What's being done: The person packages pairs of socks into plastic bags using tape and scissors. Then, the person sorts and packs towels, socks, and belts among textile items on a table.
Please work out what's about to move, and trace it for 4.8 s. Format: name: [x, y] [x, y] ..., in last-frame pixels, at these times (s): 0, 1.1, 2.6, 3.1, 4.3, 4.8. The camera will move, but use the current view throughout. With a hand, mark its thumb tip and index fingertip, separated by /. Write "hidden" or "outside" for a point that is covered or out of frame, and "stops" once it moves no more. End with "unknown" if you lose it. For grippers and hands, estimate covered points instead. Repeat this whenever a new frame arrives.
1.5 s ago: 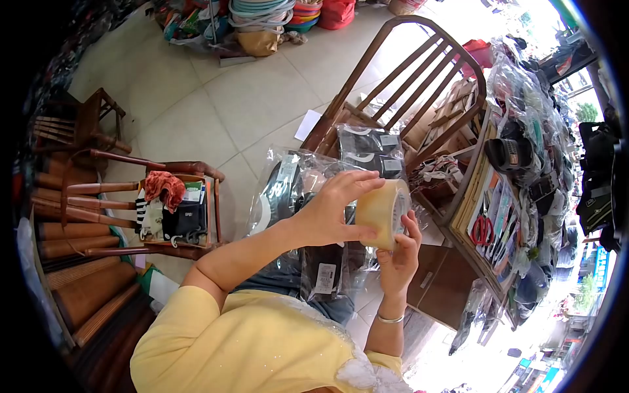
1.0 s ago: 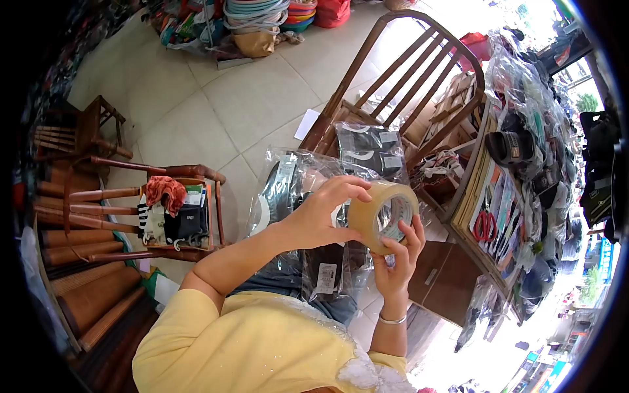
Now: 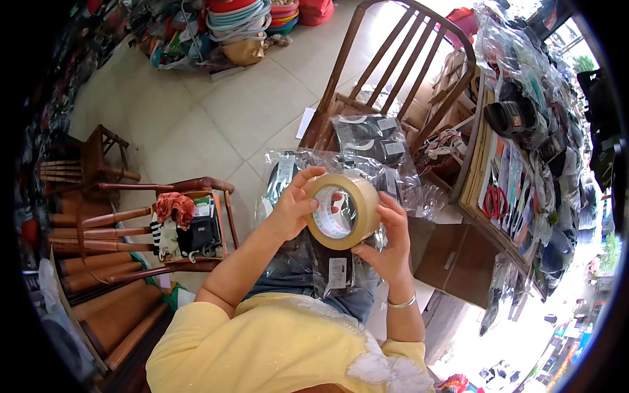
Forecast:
roll of clear packing tape: [342, 210] [344, 187] [354, 212] [353, 215] [339, 230] [312, 217]
red-handled scissors: [495, 196] [495, 196] [495, 196] [495, 196] [497, 194] [433, 219]
left hand: [320, 204]/[324, 170] [317, 192]/[336, 187] [351, 235]/[345, 193] [347, 236]/[353, 227] [337, 230]/[344, 227] [313, 211]/[323, 204]
right hand: [351, 247]/[384, 203] [348, 219]/[356, 213] [360, 221]/[367, 217] [358, 239]/[363, 236] [496, 202]/[505, 192] [425, 237]/[436, 201]

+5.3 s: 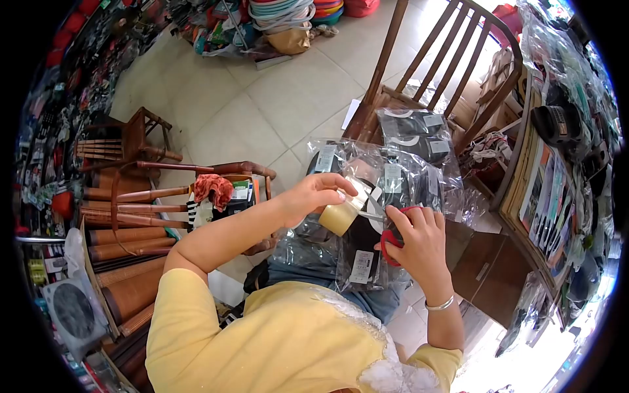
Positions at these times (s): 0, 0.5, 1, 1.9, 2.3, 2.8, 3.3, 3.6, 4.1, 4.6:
roll of clear packing tape: [343, 209] [347, 211] [349, 211] [359, 213] [368, 210] [372, 196] [380, 204] [376, 193] [413, 199] [543, 173]
red-handled scissors: [389, 228] [389, 228] [387, 230] [532, 211] [534, 217] stops
cut strip of clear tape: hidden hidden hidden hidden hidden [375, 219] [360, 202] [353, 190] [384, 198] [380, 201]
left hand: [342, 199]/[353, 194] [345, 209]/[359, 201] [345, 209]/[359, 200] [345, 190]/[362, 182] [352, 205]/[371, 193] [357, 225]/[376, 211] [350, 199]/[366, 192] [339, 184]/[357, 180] [377, 196]/[392, 194] [367, 200]/[387, 190]
right hand: [384, 245]/[393, 212] [383, 236]/[390, 210] [387, 240]/[390, 216] [530, 214]/[543, 211] [390, 219]/[405, 190] [386, 214]/[392, 205] [392, 223]/[394, 221] [384, 232]/[391, 224] [396, 239]/[458, 207] [540, 189]/[558, 167]

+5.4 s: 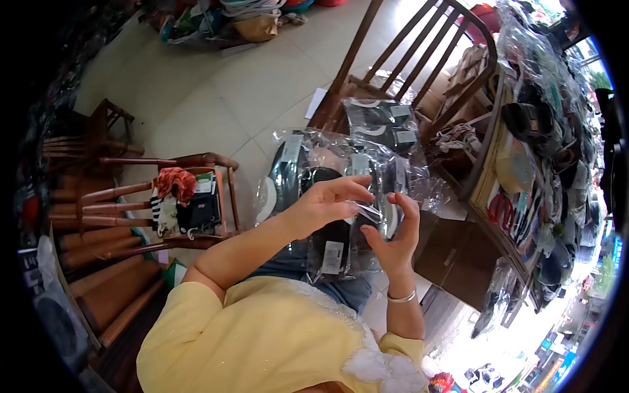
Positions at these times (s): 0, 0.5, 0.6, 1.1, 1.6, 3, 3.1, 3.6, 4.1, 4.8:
cut strip of clear tape: [368, 210] [350, 232] [346, 240] [410, 265] [390, 274] hidden hidden hidden hidden hidden
single pair of black socks in a clear sleeve: [331, 233] [331, 233] [331, 233] [331, 233] [328, 225] [340, 191] [341, 191] [351, 186] [349, 169] [328, 169]
left hand: [353, 208]/[368, 198] [342, 236]/[359, 221] [337, 247]/[359, 225] [305, 281]/[320, 279] [318, 280]/[323, 279] [329, 167]/[336, 164] [329, 166]/[339, 167] [333, 166]/[346, 165] [339, 175]/[352, 167] [327, 164]/[361, 160]
right hand: [363, 225]/[397, 195] [355, 237]/[364, 231] [352, 244]/[360, 238] [370, 280]/[407, 264] [353, 278]/[372, 266] [339, 275]/[413, 234] [343, 267]/[414, 233] [383, 239]/[420, 215] [359, 210]/[415, 189] [346, 229]/[397, 200]

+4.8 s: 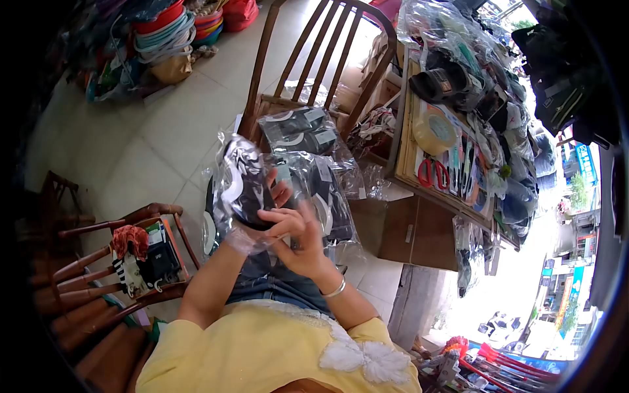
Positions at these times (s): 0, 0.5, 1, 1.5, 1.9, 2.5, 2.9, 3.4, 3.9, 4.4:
single pair of black socks in a clear sleeve: [246, 187] [253, 199] [260, 193] [266, 193] [266, 192] [266, 190] [266, 188] stops
left hand: [243, 182]/[273, 171] [241, 251]/[237, 245] [249, 230]/[234, 213] [260, 218]/[252, 208] [260, 216]/[252, 209] [260, 216]/[251, 209] [265, 222]/[253, 204] [259, 219]/[251, 203] [255, 218]/[249, 206] [250, 228]/[255, 210]
right hand: [274, 235]/[304, 195] [266, 247]/[279, 214] [280, 228]/[305, 202] [288, 217]/[302, 194] [278, 219]/[277, 218] [269, 220]/[273, 217] [270, 219]/[275, 213] [274, 209]/[286, 189] [270, 202]/[287, 186] [281, 225]/[284, 208]

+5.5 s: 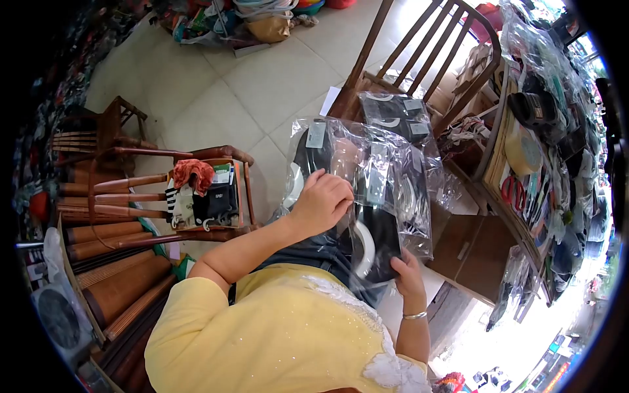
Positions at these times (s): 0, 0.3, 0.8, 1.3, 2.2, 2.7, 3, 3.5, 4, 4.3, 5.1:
single pair of black socks in a clear sleeve: [375, 231] [357, 170] [351, 173] [359, 162] [346, 179] [340, 187] [345, 180] stops
large clear plastic bag of black socks: [356, 177] [354, 174] [355, 177] [367, 169] [383, 142] [349, 193] [350, 194] [352, 189] [350, 185] [354, 183] [354, 189]
left hand: [347, 202]/[347, 198] [347, 206]/[347, 203] [282, 227]/[286, 224] [270, 173]/[269, 172] [240, 94]/[241, 103] [272, 231]/[275, 222] [336, 262]/[349, 256] [342, 244]/[358, 235] [329, 249]/[349, 226] [349, 240]/[362, 224] [333, 237]/[351, 225]
right hand: [390, 259]/[386, 245] [357, 204]/[373, 183] [417, 258]/[418, 246] [458, 221]/[458, 221] [513, 212]/[507, 210] [420, 266]/[419, 256] [359, 260]/[356, 246] [364, 215]/[364, 206] [353, 225]/[354, 206] [366, 222]/[369, 208] [364, 273]/[359, 260]

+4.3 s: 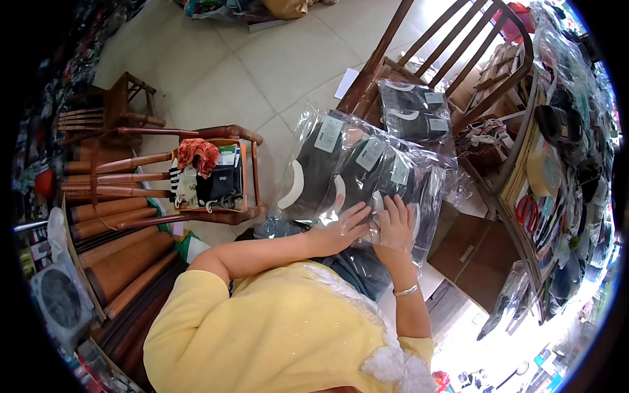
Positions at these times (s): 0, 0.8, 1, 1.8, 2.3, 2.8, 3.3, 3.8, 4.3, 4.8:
roll of clear packing tape: [544, 173] [544, 173] [544, 173] [544, 173] [544, 173] [544, 173] [544, 173] [546, 165] [521, 167] [391, 172]
single pair of black socks in a clear sleeve: [361, 175] [361, 175] [361, 175] [361, 175] [356, 173] [366, 163] [367, 161] [367, 161] [367, 161] hidden
large clear plastic bag of black socks: [364, 182] [363, 189] [363, 186] [361, 185] [366, 177] [377, 173] [381, 172] [381, 174] [395, 180] [395, 180]
left hand: [353, 241]/[368, 226] [336, 237]/[356, 228] [331, 234]/[347, 228] [311, 245]/[315, 235] [319, 207]/[314, 202] [353, 219]/[355, 210] [353, 215]/[353, 208] [351, 220]/[352, 214] [370, 225]/[379, 205] [398, 207]/[388, 138]
right hand: [372, 225]/[377, 211] [364, 276]/[361, 263] [378, 272]/[389, 251] [387, 258]/[393, 257] [399, 239]/[409, 243] [401, 235]/[414, 240] [500, 216]/[512, 215] [541, 158]/[546, 150] [554, 180]/[558, 179] [405, 199]/[413, 193]

